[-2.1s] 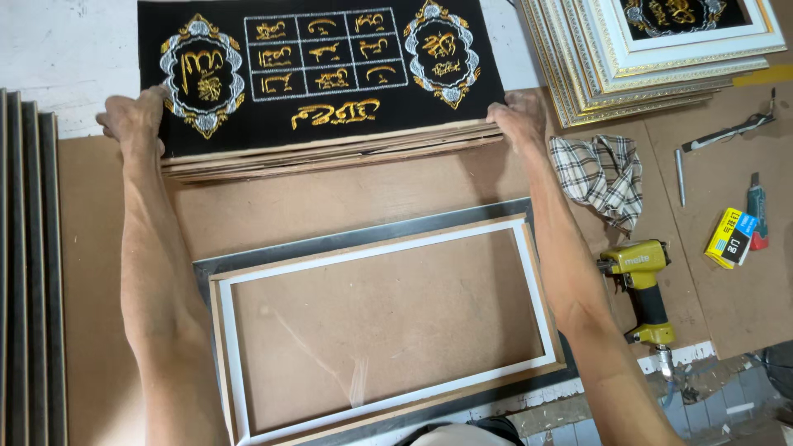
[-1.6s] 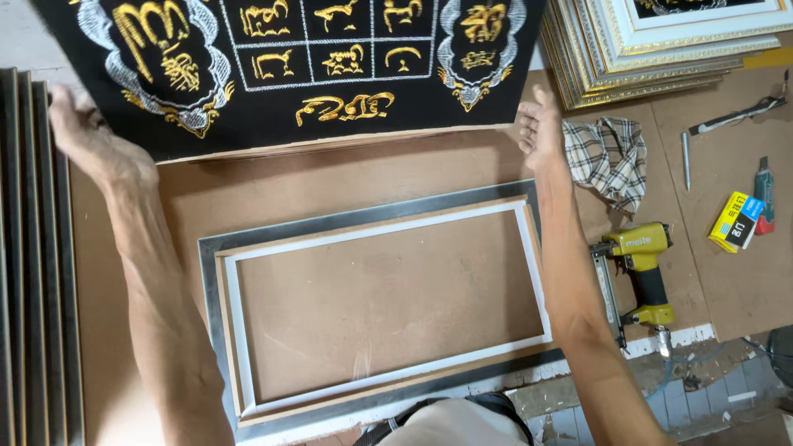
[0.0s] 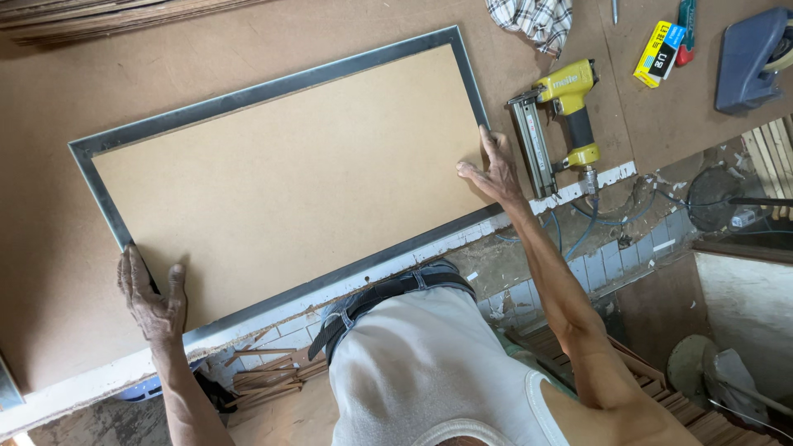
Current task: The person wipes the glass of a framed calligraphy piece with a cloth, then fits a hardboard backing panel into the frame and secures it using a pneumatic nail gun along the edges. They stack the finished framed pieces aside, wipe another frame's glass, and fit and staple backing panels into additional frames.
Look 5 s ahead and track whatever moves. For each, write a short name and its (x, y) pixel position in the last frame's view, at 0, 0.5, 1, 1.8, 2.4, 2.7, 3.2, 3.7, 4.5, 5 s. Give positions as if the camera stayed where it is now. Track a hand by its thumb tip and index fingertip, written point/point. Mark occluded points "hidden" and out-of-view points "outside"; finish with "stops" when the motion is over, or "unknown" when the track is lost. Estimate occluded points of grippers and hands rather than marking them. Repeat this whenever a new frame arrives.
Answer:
black and gold calligraphy panel with hardboard back: (297, 188) (306, 184) (308, 174) (303, 173) (307, 195) stops
yellow pneumatic nail gun: (566, 114) (566, 114) (566, 114) (566, 114) (566, 114) (566, 111) (570, 176) (547, 219) (549, 210) (521, 125)
left hand: (185, 266)/(132, 246) (217, 323)/(166, 299) (214, 316)/(165, 294) (212, 325)/(168, 305) (438, 244)/(444, 186) (467, 240)/(481, 169) (470, 245)/(486, 179) (472, 245)/(488, 179) (476, 233)/(486, 178) (456, 103)/(461, 95)
right hand: (453, 171)/(482, 119) (487, 211)/(494, 164) (490, 205)/(495, 160) (494, 197)/(496, 162) (550, 158)/(580, 125) (560, 146)/(553, 130) (578, 218)/(567, 189) (578, 250)/(555, 209) (578, 241)/(559, 204) (545, 163)/(534, 129)

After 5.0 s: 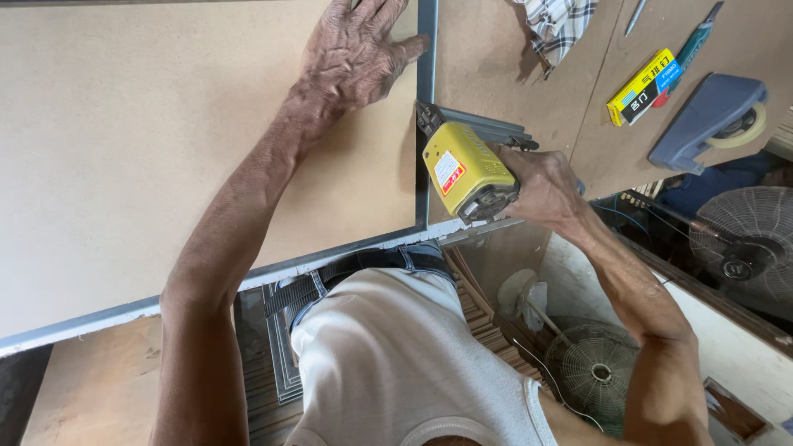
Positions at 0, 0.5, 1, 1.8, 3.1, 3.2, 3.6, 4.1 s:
yellow pneumatic nail gun: (471, 171) (473, 158) (499, 141) (453, 66) (82, 81) outside outside outside
left hand: (407, 58)/(417, 45) (405, 60)/(418, 48) (336, 39)/outside (97, 42)/outside (63, 37)/outside outside outside outside
right hand: (480, 192)/(486, 146) (488, 181)/(492, 138) (484, 189)/(480, 148) (453, 116)/(453, 75) (216, 149)/(208, 90) (153, 151)/(144, 90) outside outside

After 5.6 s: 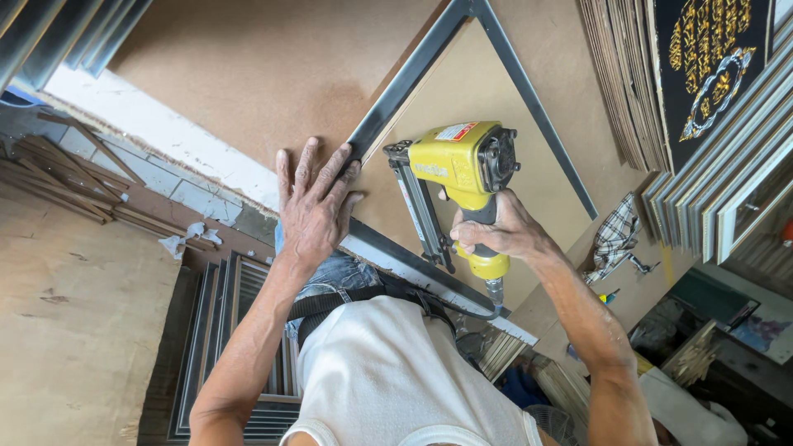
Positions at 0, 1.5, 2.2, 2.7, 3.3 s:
yellow pneumatic nail gun: (465, 183) (460, 281) (482, 306) (513, 339) (517, 347)
left hand: (356, 198)/(355, 165) (359, 221)/(370, 196) (409, 254)/(431, 244) (441, 283)/(456, 260) (464, 301)/(479, 285)
right hand: (457, 233)/(446, 197) (456, 325)/(456, 311) (468, 340)/(464, 313) (494, 365)/(493, 338) (495, 372)/(494, 348)

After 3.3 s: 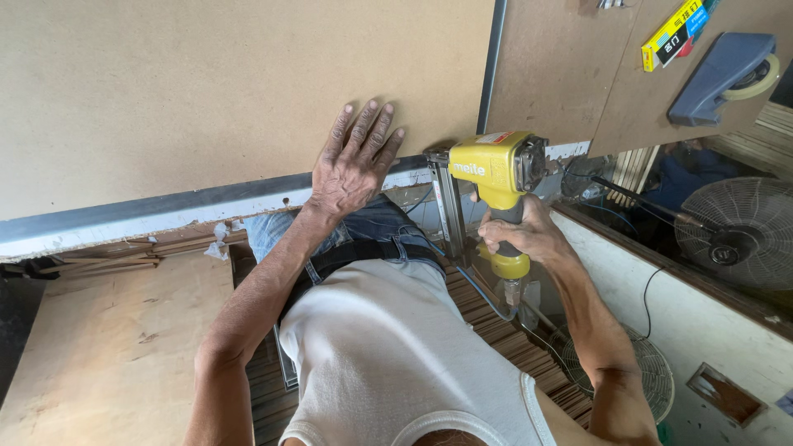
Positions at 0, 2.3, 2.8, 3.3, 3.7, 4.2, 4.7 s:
black and gold calligraphy panel with hardboard back: (223, 74) outside outside outside outside outside outside
white and gold picture frame with dark back: (223, 74) outside outside outside outside outside outside
yellow pneumatic nail gun: (496, 183) hidden hidden (579, 53) stops
right hand: (482, 231)/(475, 199) (528, 139)/(528, 138) (571, 90)/(571, 97) outside outside outside outside

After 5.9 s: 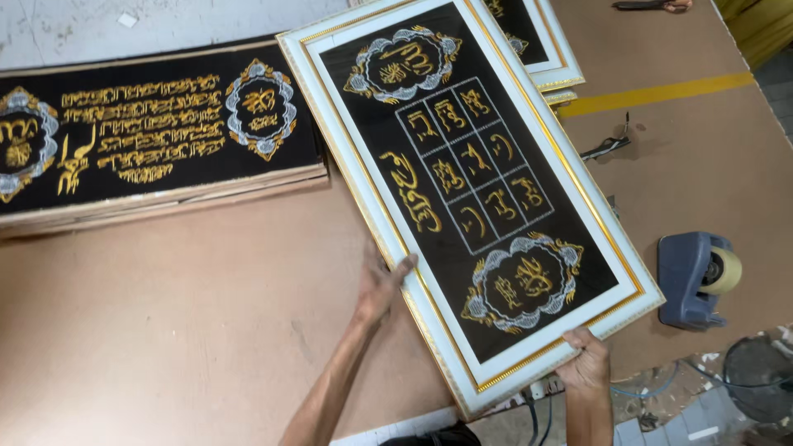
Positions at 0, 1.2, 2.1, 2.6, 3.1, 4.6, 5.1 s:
black and gold calligraphy panel with hardboard back: (468, 167) (484, 224) (480, 223) (489, 233) (484, 227) outside outside
white and gold picture frame with dark back: (468, 173) (481, 225) (480, 223) (490, 239) (484, 228) outside outside
left hand: (413, 252)/(391, 227) (346, 146)/(306, 144) (337, 130)/(291, 112) unknown
right hand: (574, 330)/(581, 337) (604, 380)/(610, 378) (598, 391)/(606, 385) (597, 400)/(608, 399) (589, 396)/(595, 386) outside outside

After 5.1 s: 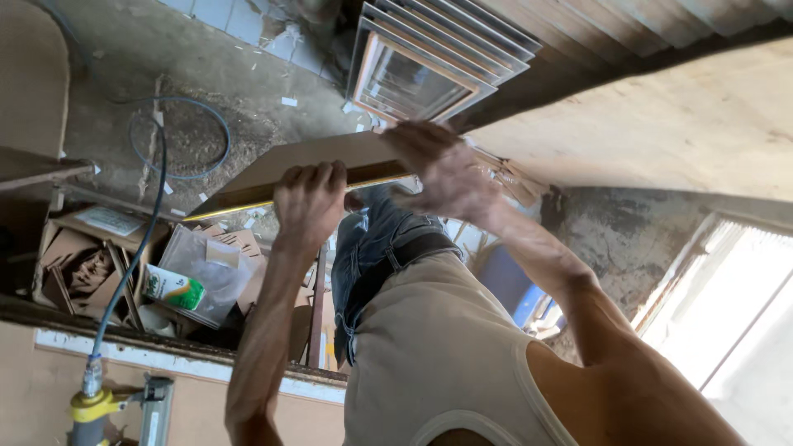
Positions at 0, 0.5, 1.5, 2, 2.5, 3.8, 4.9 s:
black and gold calligraphy panel with hardboard back: (316, 167) (440, 190) (588, 206) (604, 163) (569, 176) hidden hidden
white and gold picture frame with dark back: (316, 167) (441, 190) (589, 205) (605, 163) (569, 170) hidden hidden
left hand: (335, 181)/(333, 170) (425, 224)/(424, 183) (370, 233)/(362, 226) (349, 241)/(341, 233) (329, 255)/(321, 246) (376, 430)/(376, 430) outside
right hand: (400, 186)/(390, 144) (461, 217)/(466, 207) (607, 220)/(607, 223) (627, 146)/(618, 151) (415, 155)/(410, 161) outside outside

